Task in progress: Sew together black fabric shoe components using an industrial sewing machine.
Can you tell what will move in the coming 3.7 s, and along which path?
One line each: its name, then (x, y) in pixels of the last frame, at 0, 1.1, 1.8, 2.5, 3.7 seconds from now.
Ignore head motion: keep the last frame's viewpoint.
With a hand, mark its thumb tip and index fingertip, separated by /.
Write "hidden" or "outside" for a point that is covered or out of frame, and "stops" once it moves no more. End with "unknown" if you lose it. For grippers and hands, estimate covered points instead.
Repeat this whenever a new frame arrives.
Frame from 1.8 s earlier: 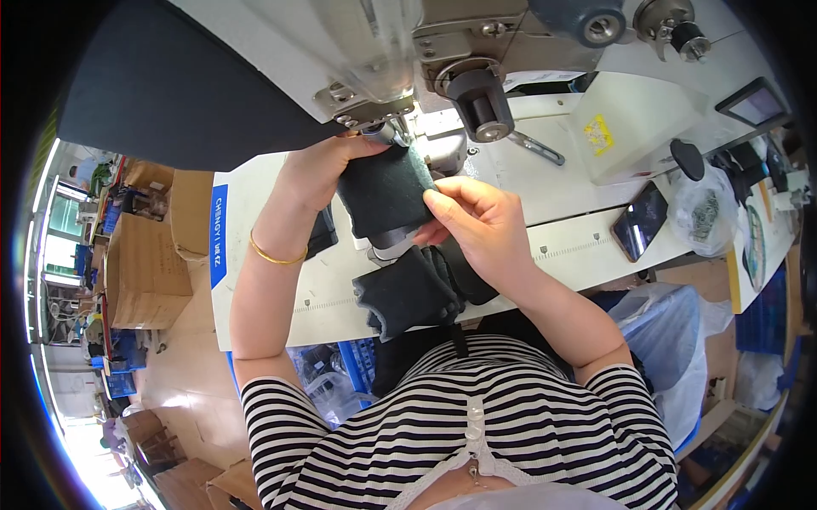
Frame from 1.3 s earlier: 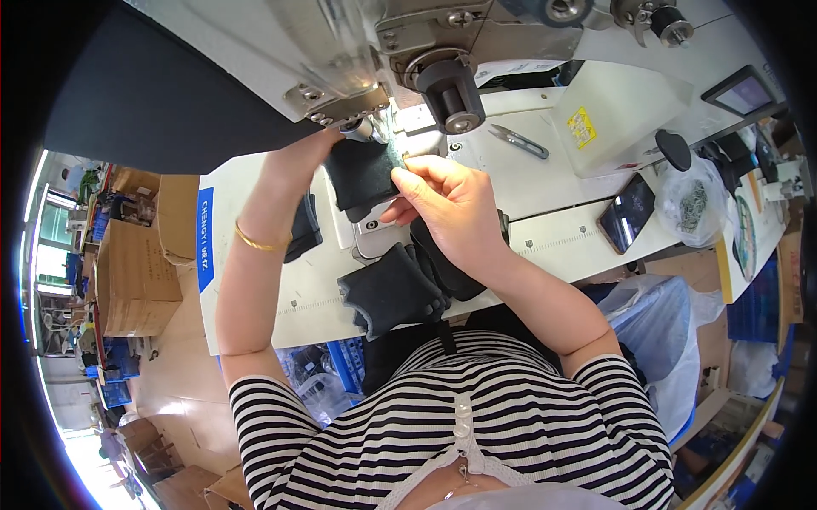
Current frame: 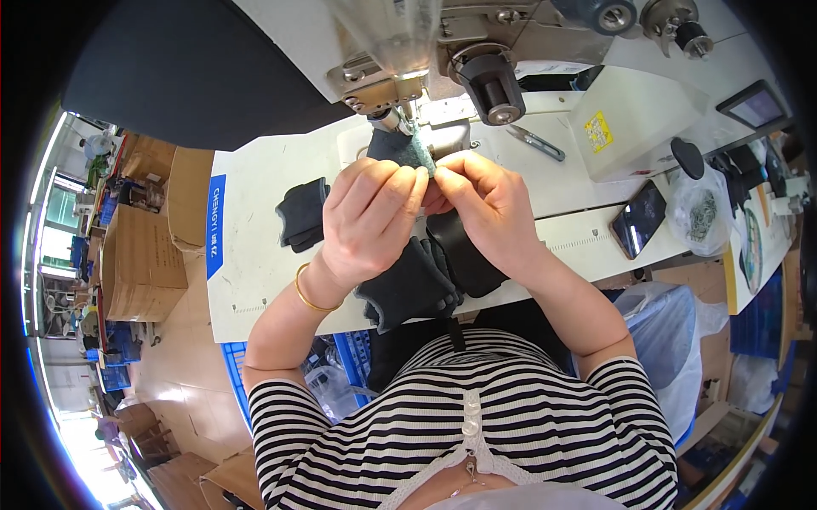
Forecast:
dark fabric shoe piece with black backing: (398, 150) (396, 141) (395, 128) (400, 130) (285, 215)
left hand: (405, 204)/(418, 173) (391, 181)/(402, 151) (393, 155)/(398, 136) (395, 148)/(400, 137) (419, 260)/(412, 244)
right hand: (438, 175)/(431, 182) (431, 166)/(418, 178) (428, 190)/(418, 201) (425, 219)/(419, 225) (494, 209)/(491, 197)

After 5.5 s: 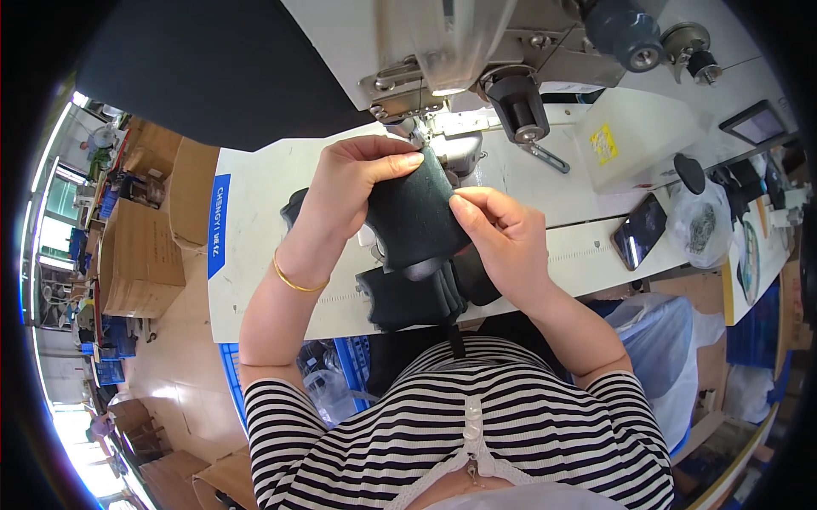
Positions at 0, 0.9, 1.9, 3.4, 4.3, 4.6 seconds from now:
dark grey-edged fabric shoe piece: (414, 214) (407, 199) (400, 183) (414, 162) (416, 152) (418, 140)
black leather shoe piece: (423, 269) (409, 254) (397, 231) hidden hidden hidden
left hand: (414, 160)/(414, 150) (408, 142)/(403, 135) (390, 130)/(392, 114) (418, 201)/(436, 189) (404, 183)/(420, 170) (400, 181)/(413, 150)
right hand: (454, 206)/(447, 203) (452, 187)/(437, 189) (445, 188)/(432, 184) (452, 190)/(440, 200) (439, 175)/(430, 188) (439, 181)/(425, 190)

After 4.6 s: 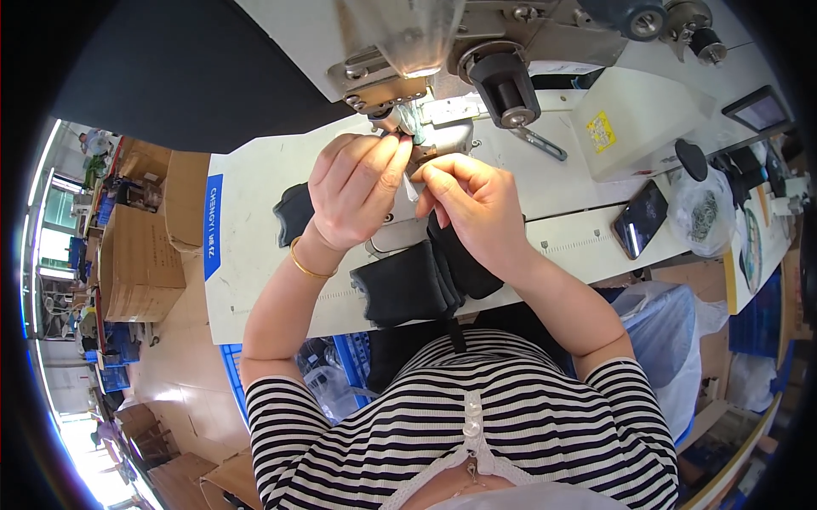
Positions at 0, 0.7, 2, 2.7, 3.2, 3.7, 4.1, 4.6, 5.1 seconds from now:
dark grey-edged fabric shoe piece: (403, 131) (399, 130) (298, 217) stops
dark grey-edged fabric shoe piece: (402, 283) (402, 283) (402, 283) (425, 284) (425, 286) (430, 258) (439, 258) (440, 253) (412, 223)
black leather shoe piece: (467, 261) (467, 261) (469, 243) (468, 245) (454, 244) (460, 264) hidden hidden hidden
left hand: (390, 174)/(401, 142) (388, 154)/(397, 132) (341, 238)/(337, 207) (415, 258)/(410, 247) (411, 262)/(409, 254) (420, 233)/(411, 229) (431, 226)/(426, 213) (434, 223)/(432, 214) (398, 181)/(398, 173)
right hand: (430, 173)/(416, 182) (416, 197)/(406, 208) (483, 224)/(493, 200) (496, 211)/(496, 204) (460, 230)/(458, 214) (451, 242)/(445, 226) (455, 231)/(451, 217) stops

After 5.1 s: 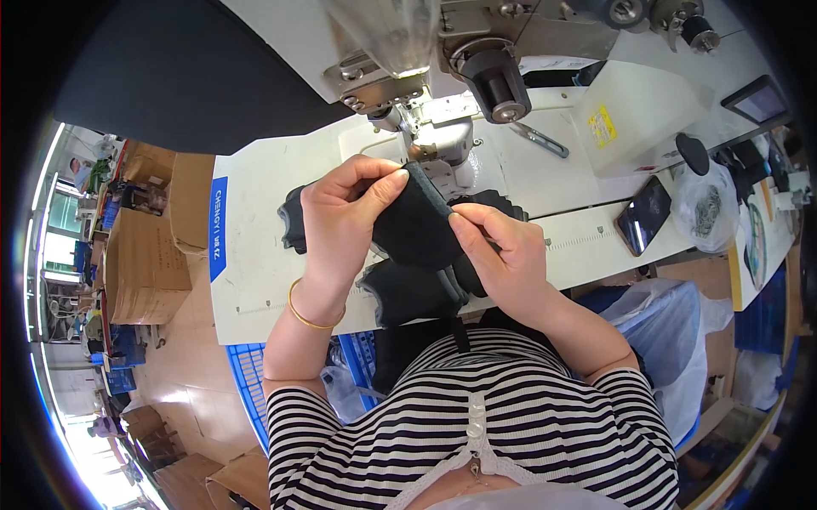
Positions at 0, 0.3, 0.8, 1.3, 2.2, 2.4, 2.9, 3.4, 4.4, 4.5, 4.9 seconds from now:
dark grey-edged fabric shoe piece: (414, 221) (409, 212) (404, 194) (401, 195) (392, 183) (390, 180) (384, 165) (405, 164) (407, 149) stops
black leather shoe piece: hidden hidden (410, 253) (406, 251) (397, 235) (392, 229) (384, 211) hidden hidden hidden hidden
left hand: (399, 180)/(399, 172) (398, 165)/(400, 156) (397, 137)/(395, 134) (398, 137)/(394, 129) (394, 128)/(397, 104) (382, 125)/(385, 105) (365, 103)/(365, 84) (406, 183)/(389, 143) (410, 201)/(421, 178) (406, 192)/(428, 181) (396, 181)/(414, 170)
right hand: (457, 224)/(453, 214) (451, 213)/(447, 211) (450, 184)/(438, 191) (449, 187)/(437, 194) (442, 193)/(432, 194) (439, 184)/(429, 185) (427, 167)/(413, 170) (429, 184)/(422, 172) (440, 175)/(436, 190) (440, 177)/(439, 191) (432, 173)/(429, 192)

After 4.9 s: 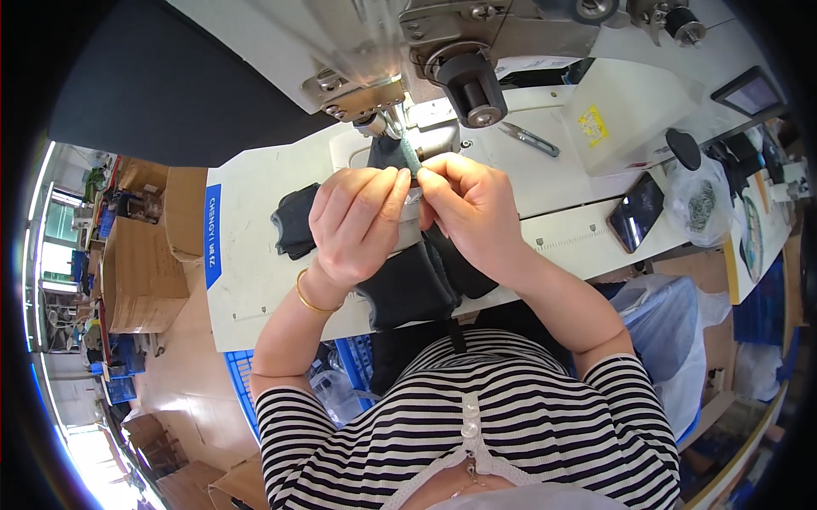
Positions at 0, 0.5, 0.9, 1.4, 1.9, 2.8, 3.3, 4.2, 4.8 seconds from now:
dark grey-edged fabric shoe piece: (392, 153) (389, 135) (390, 131) (389, 134) (387, 133) (385, 138) (351, 142) (299, 220) (299, 220)
dark grey-edged fabric shoe piece: (405, 287) (405, 287) (405, 287) (405, 287) (405, 287) (405, 287) (405, 287) (416, 285) (419, 272)
black leather shoe piece: (463, 265) (463, 265) (463, 265) (463, 265) (463, 265) (463, 265) (460, 245) (458, 246) (441, 268)
left hand: (386, 187)/(403, 176) (383, 176)/(392, 148) (383, 151)/(386, 138) (384, 147)/(386, 137) (384, 144)/(385, 137) (385, 149)/(389, 140) (340, 159)/(345, 125) (408, 267)/(406, 257) (414, 240)/(409, 234)
right hand: (422, 178)/(420, 197) (422, 179)/(410, 189) (418, 193)/(409, 207) (403, 211)/(394, 220) (402, 224)/(393, 231) (424, 240)/(421, 243) (474, 241)/(498, 198) (497, 202)/(497, 193) (448, 247)/(439, 232)

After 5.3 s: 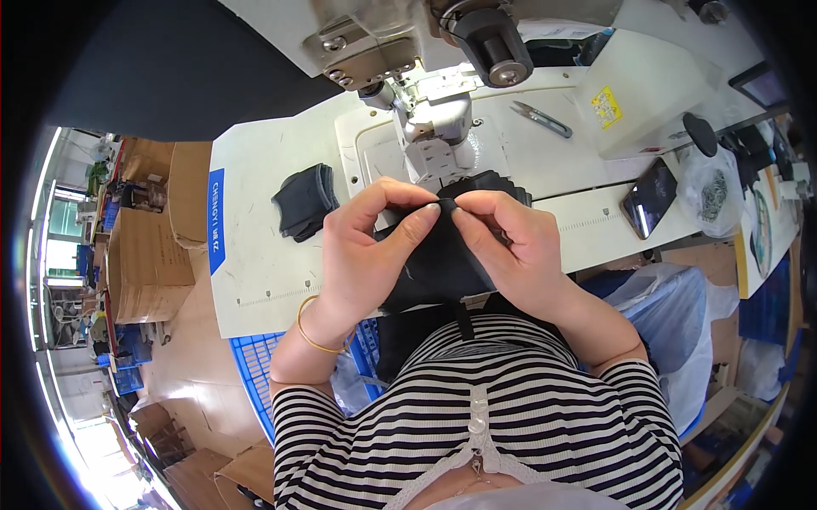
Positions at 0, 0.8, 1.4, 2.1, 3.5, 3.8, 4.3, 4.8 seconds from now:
dark grey-edged fabric shoe piece: (442, 252) (421, 216) (397, 185) (394, 177) (384, 157) (379, 147) (405, 145) (394, 126)
black leather shoe piece: hidden hidden (405, 245) (401, 232) (393, 204) (388, 192) hidden hidden
left hand: (428, 213)/(423, 199) (395, 178)/(393, 166) (394, 132)/(393, 120) (391, 121)/(388, 110) (374, 106)/(378, 83) (359, 93)/(358, 59) (413, 165)/(395, 128) (407, 166)/(422, 152)
right hand: (458, 222)/(456, 207) (460, 224)/(459, 213) (446, 180)/(435, 189) (447, 169)/(433, 179) (434, 160)/(422, 167) (427, 145)/(416, 151) (434, 159)/(424, 149) (439, 155)/(433, 165)

